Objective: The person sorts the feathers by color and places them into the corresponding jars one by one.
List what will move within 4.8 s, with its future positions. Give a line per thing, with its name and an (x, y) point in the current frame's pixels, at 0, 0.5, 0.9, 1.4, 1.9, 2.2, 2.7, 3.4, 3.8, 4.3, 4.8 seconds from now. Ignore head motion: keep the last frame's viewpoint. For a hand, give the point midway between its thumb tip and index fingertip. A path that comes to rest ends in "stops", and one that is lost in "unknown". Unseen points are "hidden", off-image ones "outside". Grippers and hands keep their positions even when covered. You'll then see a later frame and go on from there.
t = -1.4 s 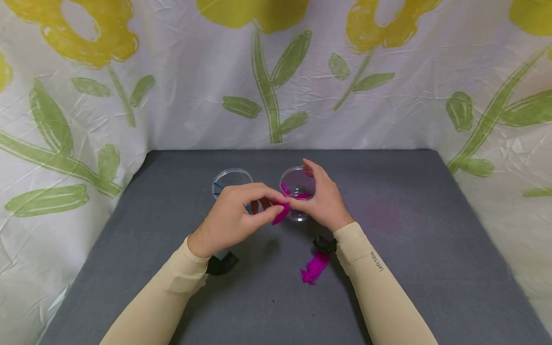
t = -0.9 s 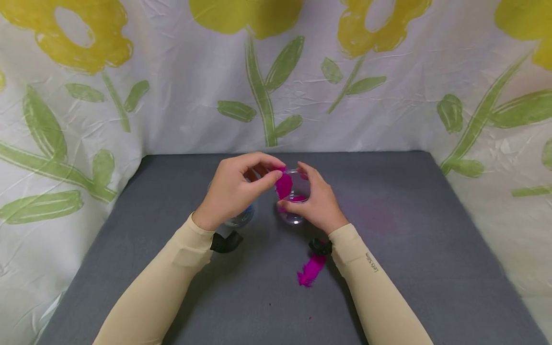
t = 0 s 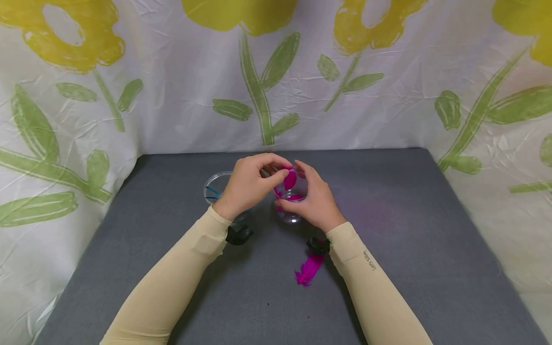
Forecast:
magenta feather: (290, 179) (295, 181) (297, 191) hidden hidden hidden hidden hidden hidden hidden hidden
left hand: (284, 171) (289, 177) (290, 183) (285, 186) (283, 202) (285, 220) (291, 244) (298, 273) (304, 285) stops

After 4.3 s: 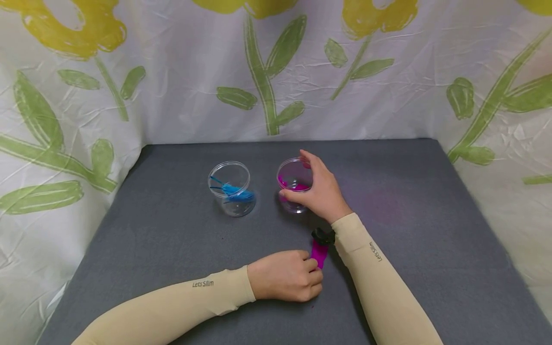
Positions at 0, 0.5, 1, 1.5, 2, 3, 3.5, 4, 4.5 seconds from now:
magenta feather: (319, 254) (319, 255) (304, 245) (284, 237) (304, 250) (287, 173) (286, 166) (294, 165) (294, 174)
left hand: (308, 279) (310, 280) (311, 282) (308, 272) (297, 244) (282, 160) (282, 152) (289, 154) (289, 160)

